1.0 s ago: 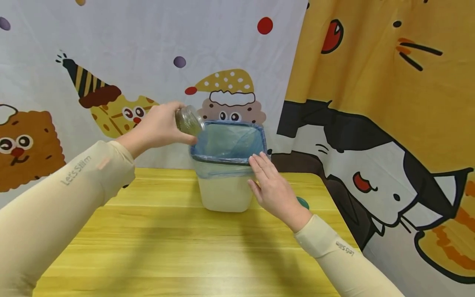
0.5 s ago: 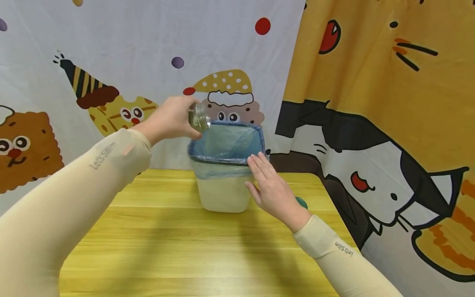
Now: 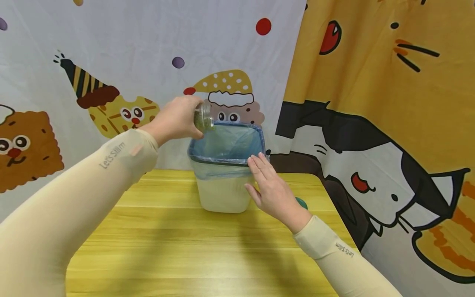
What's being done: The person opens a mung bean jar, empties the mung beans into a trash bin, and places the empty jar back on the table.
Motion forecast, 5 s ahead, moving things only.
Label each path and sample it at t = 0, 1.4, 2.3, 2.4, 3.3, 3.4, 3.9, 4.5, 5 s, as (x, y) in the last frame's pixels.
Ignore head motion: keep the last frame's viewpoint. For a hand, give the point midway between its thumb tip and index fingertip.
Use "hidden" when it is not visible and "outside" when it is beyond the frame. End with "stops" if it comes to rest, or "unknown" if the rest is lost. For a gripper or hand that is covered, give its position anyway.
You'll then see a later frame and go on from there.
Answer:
small clear jar: (203, 116) (207, 116) (210, 116) stops

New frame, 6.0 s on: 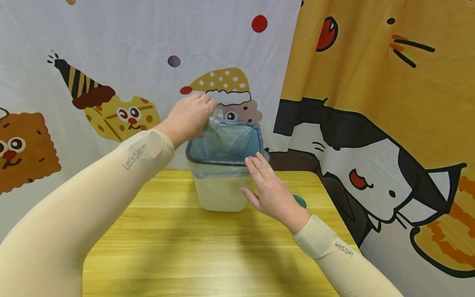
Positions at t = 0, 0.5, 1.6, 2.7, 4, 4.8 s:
small clear jar: (212, 116) (213, 117) (215, 119) (215, 127) (213, 127) (211, 118)
left hand: (209, 119) (210, 117) (216, 111) (224, 121) (221, 122) (208, 116)

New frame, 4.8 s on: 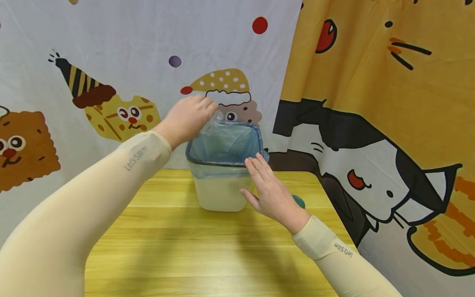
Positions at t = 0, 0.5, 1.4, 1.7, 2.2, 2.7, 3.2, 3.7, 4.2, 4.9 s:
small clear jar: (212, 118) (203, 115) (143, 138) (130, 150) (125, 165) (127, 174) (130, 184) (131, 192) (135, 205) (147, 218)
left hand: (209, 116) (204, 116) (152, 138) (140, 150) (134, 163) (134, 174) (137, 184) (138, 192) (142, 204) (153, 217)
right hand: (245, 176) (245, 177) (246, 177) (245, 177) (245, 177) (245, 176) (245, 176) (246, 183) (254, 218) (264, 242)

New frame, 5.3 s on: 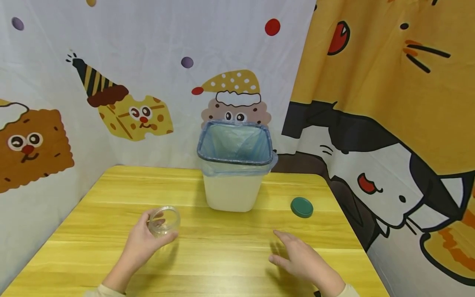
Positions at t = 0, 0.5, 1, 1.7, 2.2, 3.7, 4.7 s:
small clear jar: (163, 222) (170, 225) (171, 226) (170, 225) (170, 225) (173, 220) (177, 203)
left hand: (169, 222) (175, 226) (176, 228) (174, 227) (174, 227) (175, 222) (179, 204)

